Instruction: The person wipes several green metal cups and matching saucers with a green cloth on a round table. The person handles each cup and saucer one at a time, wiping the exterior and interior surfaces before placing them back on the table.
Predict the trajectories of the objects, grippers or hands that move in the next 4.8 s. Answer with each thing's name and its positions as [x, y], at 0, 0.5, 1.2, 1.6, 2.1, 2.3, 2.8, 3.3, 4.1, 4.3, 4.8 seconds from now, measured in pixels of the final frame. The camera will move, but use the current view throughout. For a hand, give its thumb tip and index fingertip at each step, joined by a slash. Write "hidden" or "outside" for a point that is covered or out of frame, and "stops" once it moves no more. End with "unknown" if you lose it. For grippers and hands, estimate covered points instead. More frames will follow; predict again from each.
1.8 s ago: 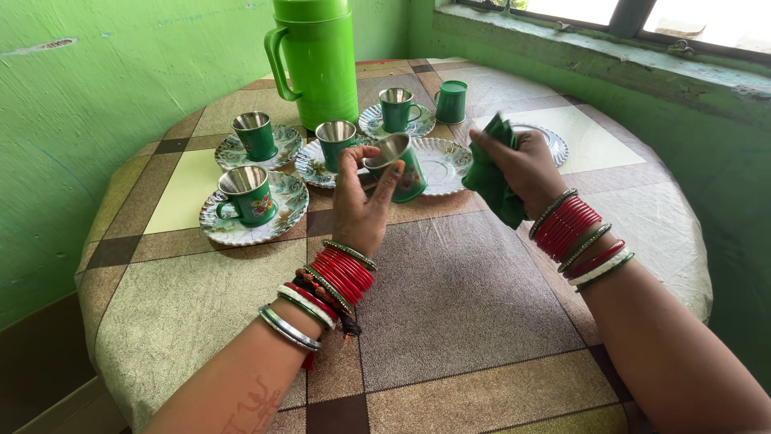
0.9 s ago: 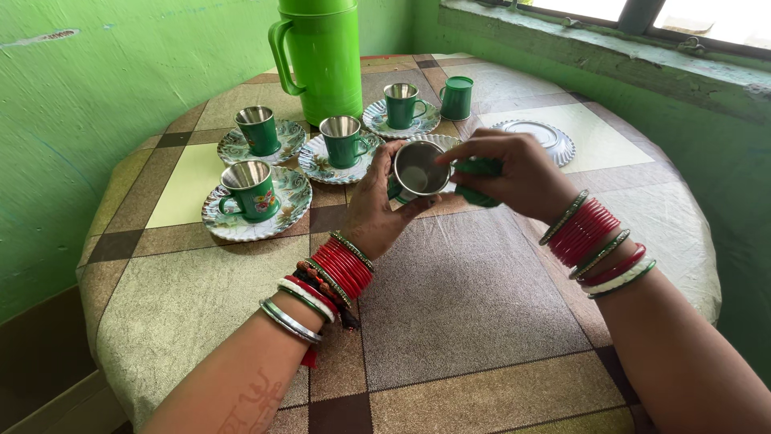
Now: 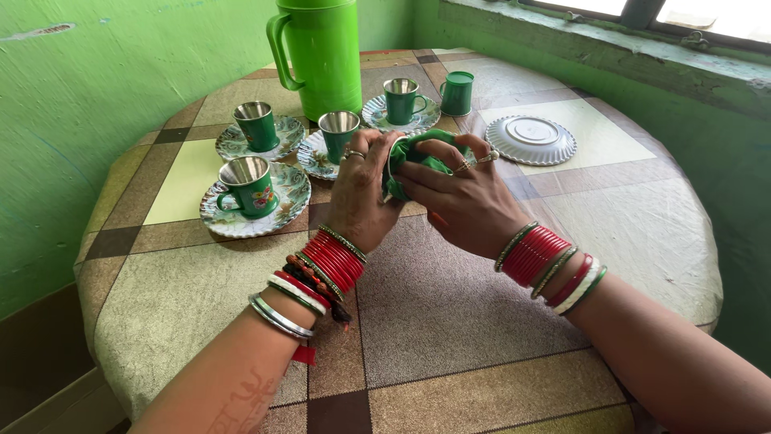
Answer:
green cloth: [422, 157] [418, 188] [389, 174] [451, 136] [429, 147] [448, 133] [424, 184] [449, 164] [501, 154] [484, 165] [416, 237]
green metal cup: [399, 168] [400, 167] [427, 180] [441, 188] [422, 186] [388, 156] [387, 148] [386, 147] [397, 156] [394, 158] [391, 165]
left hand: [408, 191]/[399, 131] [407, 187]/[415, 137] [390, 155]/[391, 160] [419, 164]/[432, 178] [400, 155]/[410, 174] [349, 136]/[382, 147] [353, 135]/[385, 138] [356, 134]/[384, 140] [405, 164]/[373, 137] [404, 165]/[369, 131] [412, 166]/[364, 144]
right hand: [426, 207]/[399, 189] [415, 213]/[402, 184] [408, 215]/[405, 158] [457, 155]/[446, 151] [442, 171]/[436, 138] [452, 152]/[456, 119] [433, 188]/[428, 147] [445, 175]/[445, 135] [543, 90]/[515, 112] [481, 123]/[480, 137] [402, 216]/[408, 199]

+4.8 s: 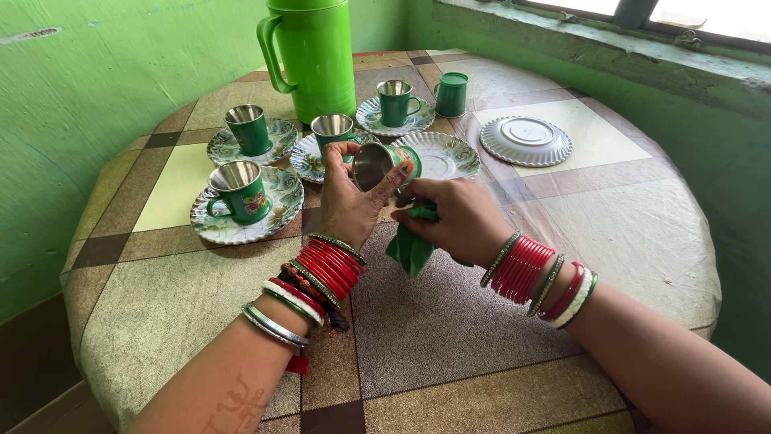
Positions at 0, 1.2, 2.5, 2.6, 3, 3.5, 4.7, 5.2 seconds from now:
green cloth: [412, 241] [484, 173] [499, 157] [510, 164] [503, 178] [512, 161] [361, 148] [354, 159]
green metal cup: [385, 168] [451, 139] [430, 151] stops
left hand: [408, 168]/[359, 146] [420, 216]/[397, 171] [419, 227]/[401, 178] [415, 220]/[393, 175] [395, 210]/[361, 167] [391, 206]/[359, 168] [354, 190]/[317, 168] [343, 189]/[315, 170]
right hand: [398, 219]/[404, 202] [480, 144]/[475, 143] [477, 138]/[473, 137] [484, 143]/[492, 150] [479, 162]/[503, 164] [494, 142]/[511, 151] [347, 128]/[344, 123] [339, 141]/[339, 129]

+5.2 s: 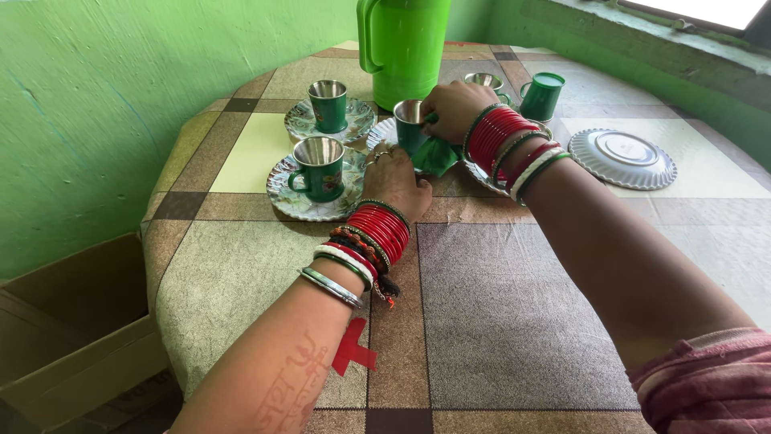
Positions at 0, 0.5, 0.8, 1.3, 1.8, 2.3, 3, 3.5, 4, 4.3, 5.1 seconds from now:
green cloth: [436, 154] [443, 147] [447, 149] [433, 147] [519, 155] [661, 157] [637, 191] [646, 190] [644, 184] [641, 187] [708, 157]
floral fluted saucer: [623, 158] [623, 158] [623, 158] [623, 158] [623, 158] [623, 158] [623, 158] [623, 158] [631, 166] [650, 167] [689, 138]
left hand: [423, 183]/[396, 160] [425, 189]/[397, 156] [426, 188]/[395, 140] [426, 189]/[396, 143] [434, 189]/[412, 138] [511, 244]/[510, 183] [524, 261]/[537, 212] [549, 288]/[579, 246] [635, 216]/[617, 162] [641, 212]/[618, 160] [645, 169]/[668, 132]
right hand: [425, 133]/[425, 120] [434, 131]/[430, 120] [434, 131]/[425, 117] [426, 126]/[425, 118] [502, 124]/[504, 117] [654, 130]/[650, 125] [638, 168]/[649, 164] [633, 169]/[671, 184] [642, 162]/[671, 175] [646, 165]/[670, 176] [712, 126]/[700, 142]

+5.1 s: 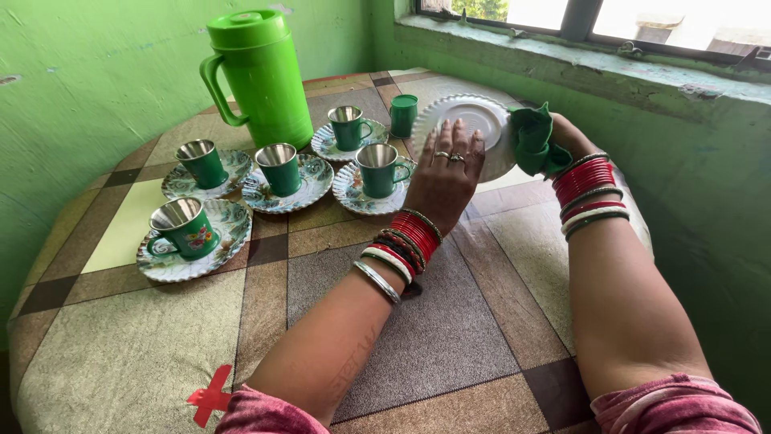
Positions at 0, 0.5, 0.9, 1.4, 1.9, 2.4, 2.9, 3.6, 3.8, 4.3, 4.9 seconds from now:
green cloth: [534, 140] [504, 147] [480, 159] [411, 133] [453, 123] [455, 121] [331, 286] [359, 260] [346, 292] [336, 266] [347, 267]
green metal cup: [404, 116] [404, 116] [404, 116] [400, 111] [436, 111] [436, 121] [434, 137] stops
floral fluted saucer: [465, 137] [381, 145] [327, 204] [325, 206] [333, 215] [365, 267] [346, 272] [348, 269] [350, 271] [345, 277] [342, 276]
left hand: [468, 165]/[472, 130] [340, 180]/[346, 148] [298, 214]/[308, 211] [301, 218]/[308, 207] [311, 221]/[316, 212] [328, 239]/[333, 230] [295, 218]/[327, 234] [310, 221]/[326, 231] [308, 221]/[324, 229] [320, 221]/[327, 232] [308, 224]/[315, 230]
right hand: [529, 114]/[524, 128] [492, 112]/[486, 112] [470, 138]/[476, 130] [405, 110]/[407, 93] [444, 103]/[449, 95] [446, 90]/[462, 91] [338, 318]/[299, 281] [388, 288]/[335, 242] [382, 313]/[317, 282] [360, 286]/[305, 245] [377, 287]/[315, 241]

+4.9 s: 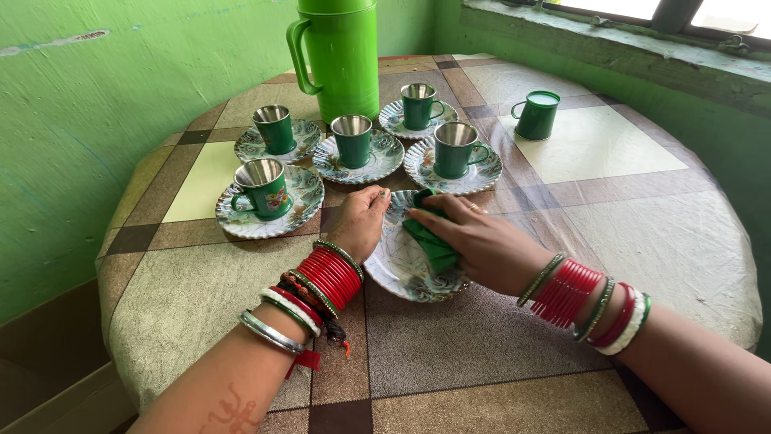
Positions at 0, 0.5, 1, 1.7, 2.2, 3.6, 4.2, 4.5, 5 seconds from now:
green cloth: [432, 235] [451, 284] [433, 243] [425, 258] [431, 254] [456, 270] [452, 232] [407, 237] [411, 264]
floral fluted saucer: [418, 246] [422, 252] [429, 249] [431, 258] [433, 251] [438, 249] [426, 245] [429, 243] [423, 243]
left hand: [388, 191]/[389, 199] [396, 195]/[388, 213] [394, 199]/[386, 214] [402, 199]/[390, 210] [398, 208]/[392, 209] [395, 208]/[388, 210] [390, 201]/[384, 204] [387, 200]/[385, 201] [391, 196]/[381, 202]
right hand: [459, 259]/[405, 207] [461, 291]/[412, 282] [456, 254]/[395, 225] [442, 259]/[389, 246] [450, 269]/[403, 235] [463, 276]/[420, 270] [441, 265]/[445, 206] [415, 271]/[388, 228] [420, 284]/[385, 266]

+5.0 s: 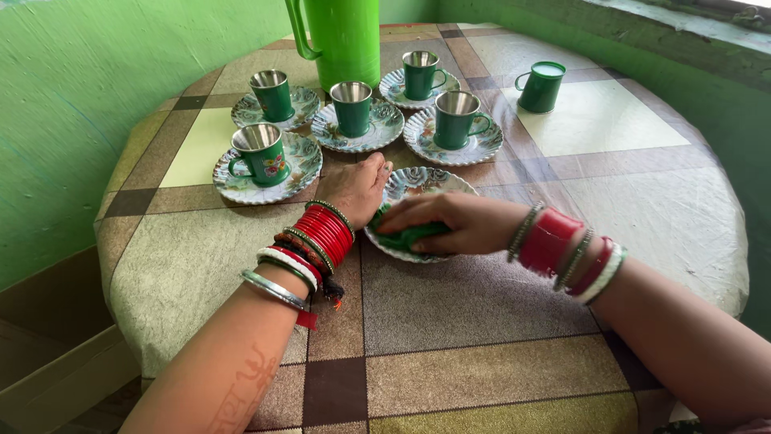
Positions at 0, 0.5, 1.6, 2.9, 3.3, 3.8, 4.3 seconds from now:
green cloth: [407, 233] [442, 199] [400, 197] [448, 242] [494, 156] [417, 162] [420, 131]
floral fluted saucer: [420, 213] [419, 214] [420, 213] [419, 219] [433, 189] [422, 149] [419, 137]
left hand: [389, 165]/[379, 172] [385, 172]/[378, 175] [383, 168]/[377, 170] [404, 177]/[384, 165] [427, 229]/[437, 204] [362, 128]/[421, 126] [351, 127]/[420, 127]
right hand: [416, 252]/[382, 234] [444, 225]/[445, 185] [413, 217]/[385, 196] [452, 280]/[422, 244] [472, 185]/[465, 154] [403, 216]/[387, 159] [419, 192]/[398, 139]

